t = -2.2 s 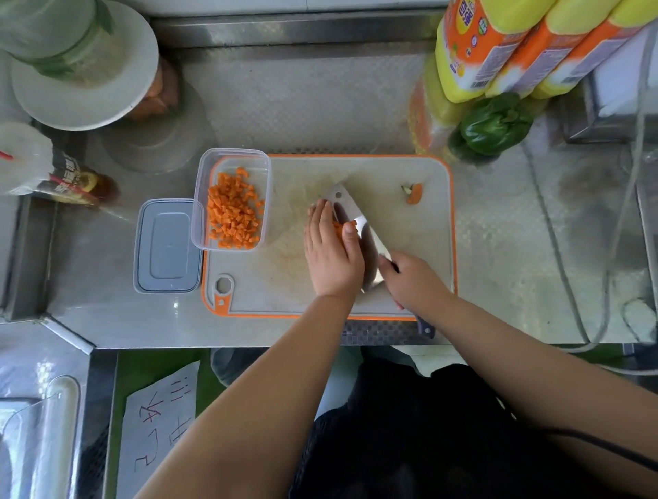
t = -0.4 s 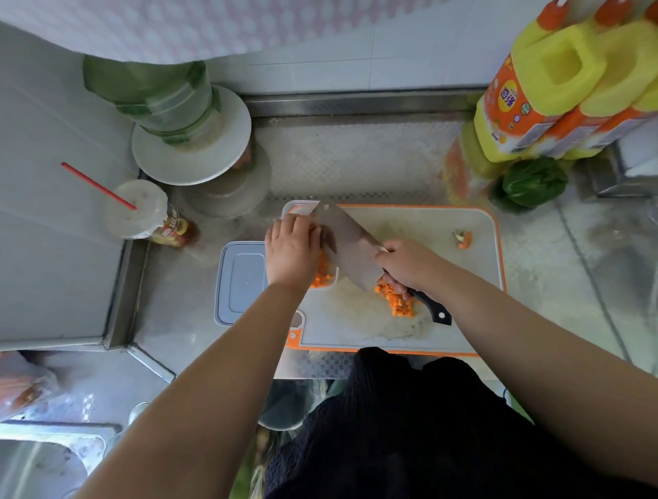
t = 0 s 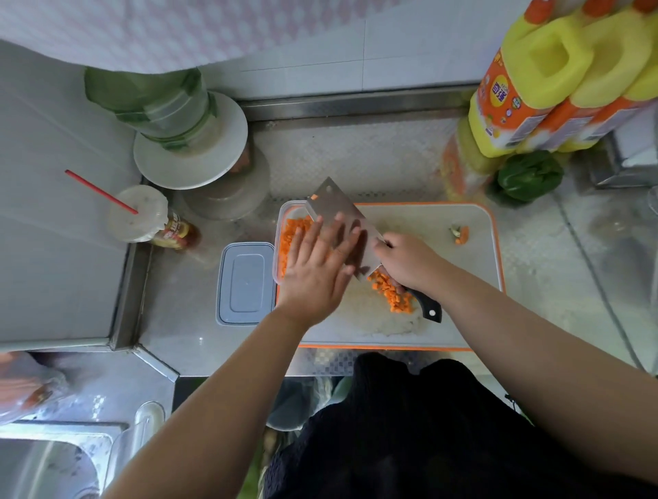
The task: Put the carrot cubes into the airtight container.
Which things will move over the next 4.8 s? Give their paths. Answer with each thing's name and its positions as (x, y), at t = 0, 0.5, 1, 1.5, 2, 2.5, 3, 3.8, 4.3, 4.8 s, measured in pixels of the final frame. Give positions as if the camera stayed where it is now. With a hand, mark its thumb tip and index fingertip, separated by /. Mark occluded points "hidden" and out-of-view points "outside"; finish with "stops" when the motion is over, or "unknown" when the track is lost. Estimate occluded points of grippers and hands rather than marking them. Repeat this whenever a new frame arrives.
cleaver with black handle: (355, 231) (339, 214) (361, 247) (414, 237) (441, 256) (438, 268) (430, 275) (422, 271) (356, 256) (364, 246)
small bunch of carrot cubes: (393, 291) (393, 291) (393, 291) (393, 291) (403, 293) (412, 294) (406, 291) (393, 244) (325, 275) hidden
left hand: (348, 259)/(350, 228) (355, 263)/(353, 228) (308, 253)/(304, 203) (288, 262)/(310, 223) (400, 275)/(381, 250) (415, 291)/(405, 272) (390, 267)/(368, 248) (398, 233)/(393, 222) (316, 214)/(314, 216) (316, 246)/(317, 209)
right hand: (373, 236)/(383, 258) (364, 223)/(370, 253) (383, 238)/(394, 258) (433, 238)/(444, 263) (464, 263)/(464, 277) (462, 270)/(464, 287) (452, 278)/(454, 294) (423, 266)/(418, 284) (371, 254)/(374, 276) (389, 249)/(394, 276)

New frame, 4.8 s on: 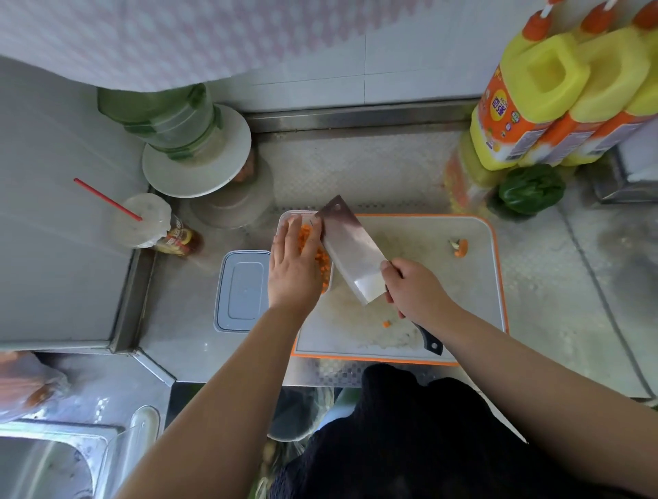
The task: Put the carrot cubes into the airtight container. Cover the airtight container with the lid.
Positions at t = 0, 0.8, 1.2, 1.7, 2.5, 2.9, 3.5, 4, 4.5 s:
cleaver with black handle: (357, 257) (473, 286) (468, 320) (474, 359) (470, 307) (439, 265) (334, 247) stops
grey-blue container lid: (244, 290) (244, 290) (244, 290) (244, 290) (244, 290) (244, 290) (250, 288) (279, 231) (303, 253)
left hand: (311, 255)/(315, 219) (385, 312)/(380, 286) (394, 327)/(384, 315) (382, 323)/(378, 319) (315, 245)/(313, 240) (283, 247)/(287, 253) (264, 296)/(206, 270) (269, 260)/(275, 237) (272, 285)/(271, 284)
right hand: (384, 260)/(389, 287) (474, 284)/(482, 304) (460, 304)/(468, 321) (453, 329)/(469, 347) (416, 259)/(434, 280) (438, 258)/(442, 280) (346, 248)/(357, 222) (278, 220)/(281, 241) (313, 210)/(315, 204)

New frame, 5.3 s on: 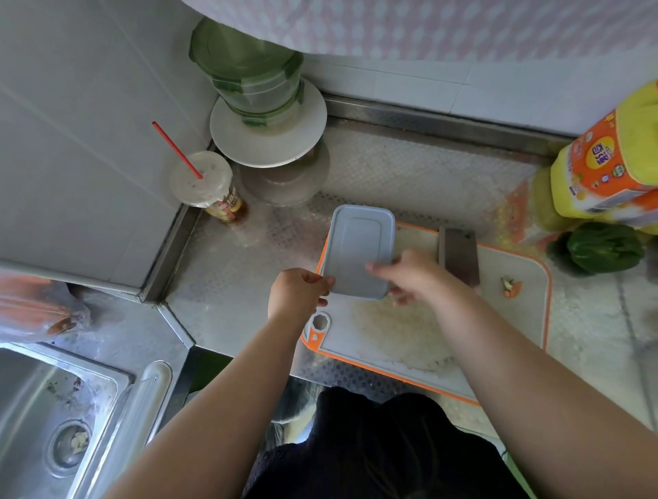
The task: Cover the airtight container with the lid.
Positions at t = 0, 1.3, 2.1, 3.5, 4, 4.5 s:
clear plastic container: (359, 257) (361, 255) (356, 276) (353, 279) (359, 266) (357, 249)
grey-blue container lid: (359, 251) (361, 250) (356, 271) (353, 274) (359, 263) (355, 243)
left hand: (330, 278)/(325, 288) (335, 280)/(338, 267) (338, 236)/(338, 221) (327, 306)/(331, 302) (324, 288)/(332, 292) (314, 265)/(304, 258)
right hand: (364, 265)/(384, 277) (369, 290)/(375, 276) (386, 230)/(385, 243) (371, 310)/(371, 313) (371, 298)/(372, 304) (392, 296)/(395, 288)

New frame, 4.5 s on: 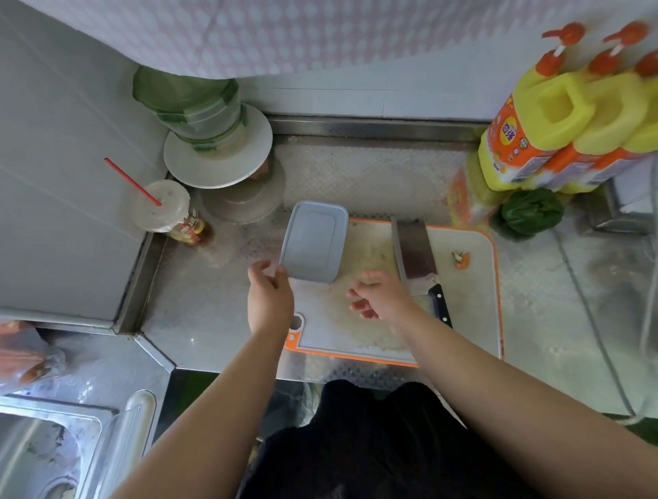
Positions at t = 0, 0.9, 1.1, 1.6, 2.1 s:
carrot end scrap: (462, 260) (472, 263) (485, 259) (350, 338) (230, 441)
left hand: (278, 266)/(269, 263) (397, 281)/(406, 279) (404, 282)/(414, 283) (330, 325)/(351, 327) (217, 432)/(231, 425)
right hand: (354, 283)/(357, 277) (470, 267)/(473, 271) (474, 263)/(475, 262) (353, 346)/(338, 324) (247, 393)/(240, 389)

